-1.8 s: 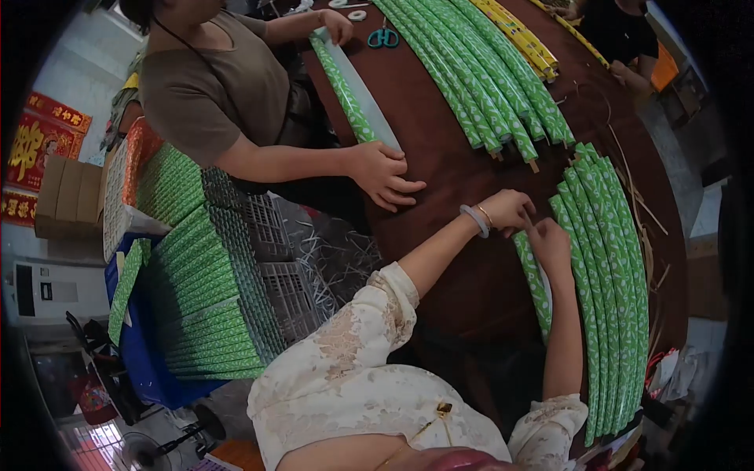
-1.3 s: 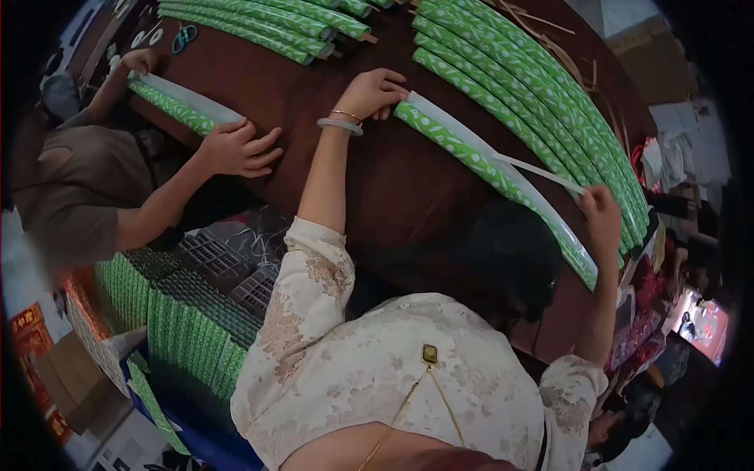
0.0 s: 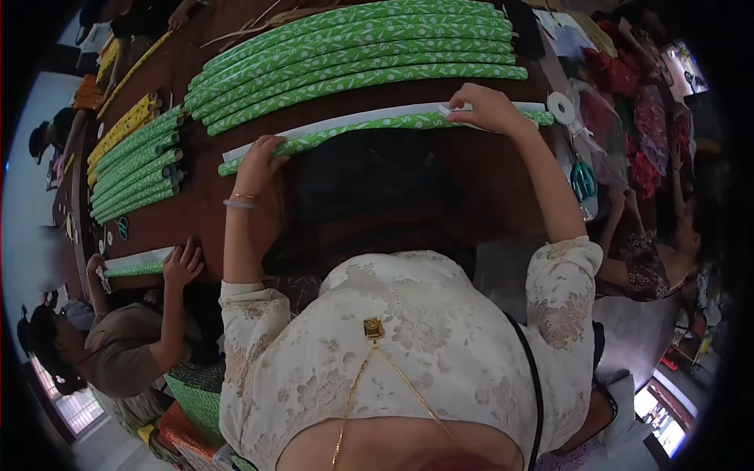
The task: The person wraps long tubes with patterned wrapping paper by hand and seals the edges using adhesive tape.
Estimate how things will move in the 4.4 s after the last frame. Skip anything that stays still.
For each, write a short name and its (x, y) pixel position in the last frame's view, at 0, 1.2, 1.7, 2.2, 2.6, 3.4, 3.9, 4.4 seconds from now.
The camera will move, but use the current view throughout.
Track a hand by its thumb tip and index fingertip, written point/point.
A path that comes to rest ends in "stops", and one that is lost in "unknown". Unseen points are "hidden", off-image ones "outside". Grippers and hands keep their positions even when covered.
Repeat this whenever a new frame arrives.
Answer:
green patterned wrapping paper tube: (379, 121) (408, 138) (382, 144) (375, 136) (384, 129) stops
long thin brown strip: hidden hidden hidden outside outside hidden (374, 78) (362, 96)
left hand: (285, 157)/(282, 140) (279, 160)/(280, 141) (277, 159)/(275, 137) (263, 155)/(265, 138) (265, 40)/(257, 18) outside (184, 139)/(190, 140) (207, 150)/(208, 148)
right hand: (452, 116)/(456, 108) (589, 122)/(589, 123) outside outside unknown

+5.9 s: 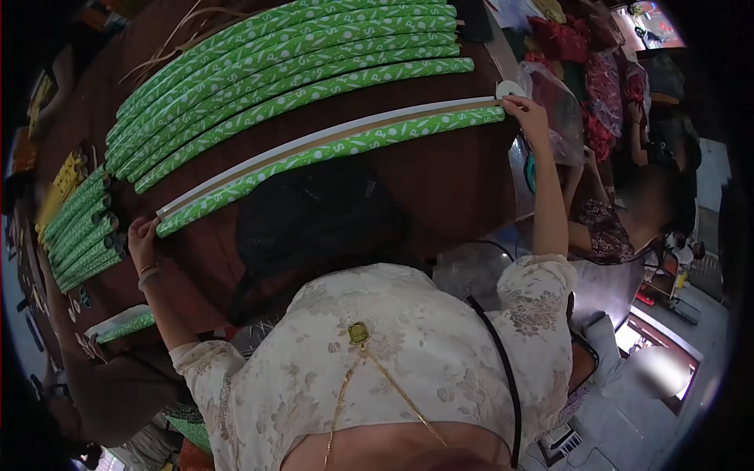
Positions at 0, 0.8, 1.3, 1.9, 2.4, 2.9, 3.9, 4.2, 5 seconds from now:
long thin brown strip: (328, 140) (325, 141) (323, 143) (308, 147) (312, 147) (327, 146) (321, 151) (313, 151) (306, 150)
right hand: (505, 102)/(504, 98) (505, 102)/(505, 99) (505, 102)/(507, 99) (506, 101)/(507, 97) (505, 101)/(509, 96) (507, 100)/(511, 97) (505, 97)/(510, 97) (507, 94)/(511, 94) (385, 119)/(388, 114)

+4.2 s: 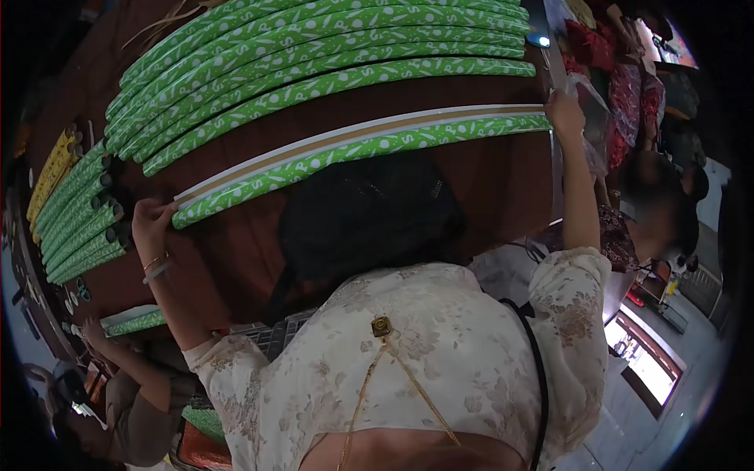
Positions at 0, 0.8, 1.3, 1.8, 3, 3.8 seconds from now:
green patterned wrapping paper tube: (357, 147) (357, 147) (357, 147) (344, 141) (337, 139) (350, 144)
long thin brown strip: (355, 134) (348, 133) (344, 136) (333, 133) (333, 133) (351, 135)
left hand: (171, 205)/(157, 203) (174, 204)/(159, 202) (174, 204)/(159, 201) (156, 207)/(143, 201) (219, 209)/(210, 188) (218, 205)/(212, 184)
right hand: (551, 102)/(554, 101) (442, 113)/(445, 108) (400, 119)/(416, 107) (488, 141)/(487, 117) (460, 135)/(459, 116) (462, 140)/(463, 117)

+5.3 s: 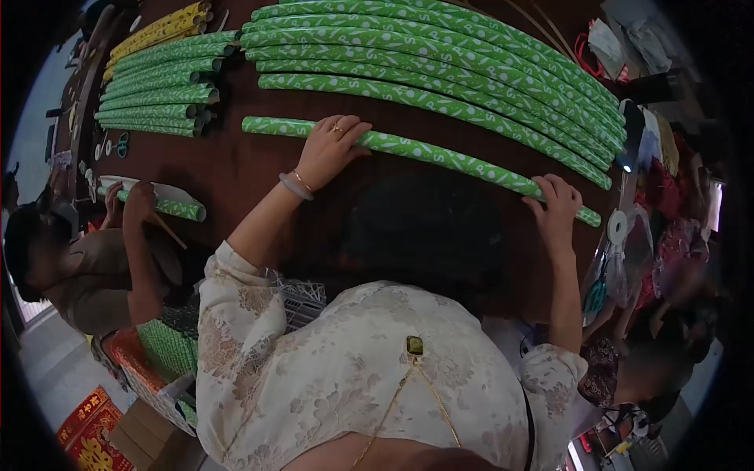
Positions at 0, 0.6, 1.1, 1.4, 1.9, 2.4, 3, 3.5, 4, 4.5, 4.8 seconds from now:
green patterned wrapping paper tube: (430, 153) (431, 266) (429, 261) (436, 264) (453, 265) (451, 262) (447, 250) (447, 228) (437, 202) (427, 206) (419, 205)
left hand: (364, 148)/(371, 122) (350, 328)/(343, 316) (384, 327)/(370, 307) (380, 328)/(369, 310) (381, 348)/(364, 328) (373, 341)/(355, 326) (352, 306)/(343, 298) (333, 281)/(321, 276) (315, 237)/(304, 221) (317, 242)/(300, 229) (317, 239)/(299, 230)
right hand: (533, 197)/(541, 176) (555, 233)/(558, 211) (434, 331)/(457, 292) (409, 332)/(426, 288) (531, 264)/(552, 235) (584, 203)/(591, 189) (565, 243)/(594, 203) (555, 233)/(562, 221) (539, 236)/(547, 219) (518, 241)/(523, 222) (521, 234)/(503, 233)

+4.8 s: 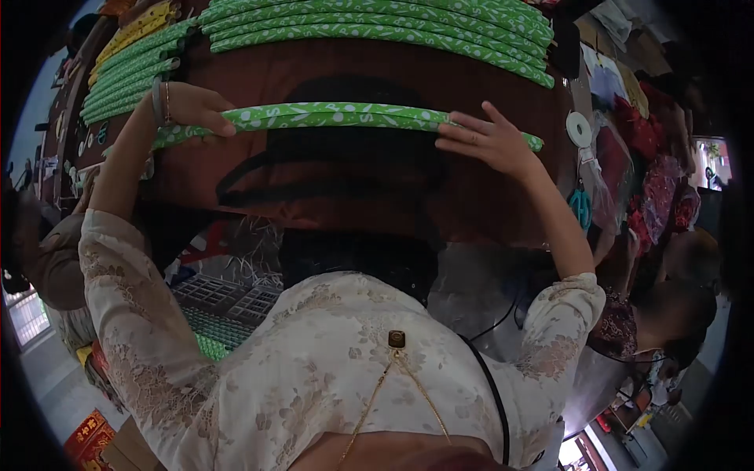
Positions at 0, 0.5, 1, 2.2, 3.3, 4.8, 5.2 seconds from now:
green patterned wrapping paper tube: (342, 114) (311, 118) (288, 126) (257, 141) (249, 152) (256, 95) (270, 115)
left hand: (231, 134)/(220, 138) (239, 138)/(222, 142) (237, 146)/(223, 152) (234, 163)/(228, 166) (236, 176)/(227, 175) (344, 61)/(291, 2) (229, 29)/(181, 14)
right hand: (466, 138)/(437, 127) (431, 136)/(404, 114) (401, 140)/(366, 107) (323, 150)/(270, 135) (299, 164)/(244, 162) (392, 176)/(395, 140) (414, 183)/(413, 150)

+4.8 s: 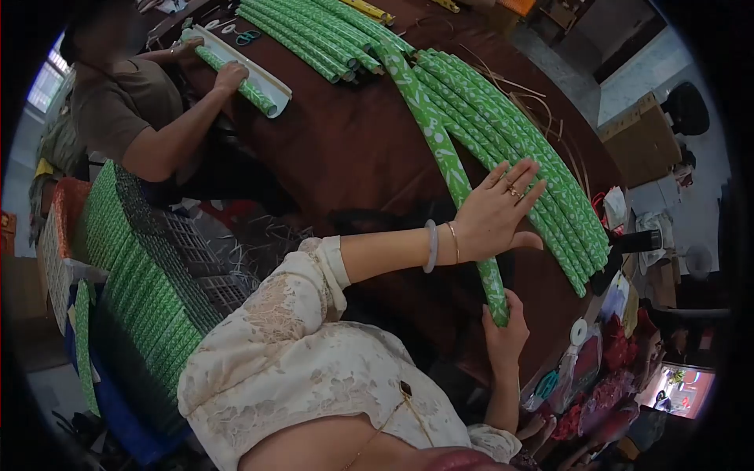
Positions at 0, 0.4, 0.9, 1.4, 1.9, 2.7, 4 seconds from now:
green patterned wrapping paper tube: (461, 194) (472, 225) (473, 231) (480, 219) (472, 221) (459, 222) (490, 296)
left hand: (539, 246)/(541, 183) (520, 171)/(500, 110) (523, 186)/(499, 119) (515, 144)/(488, 87) (455, 72)/(426, 33) (391, 111)/(432, 123) (447, 189)/(441, 216)
right hand: (488, 307)/(507, 290) (498, 319)/(514, 303) (498, 324)/(515, 307) (500, 326)/(518, 311) (502, 334)/(518, 319) (486, 337)/(500, 318) (467, 265)/(487, 251)

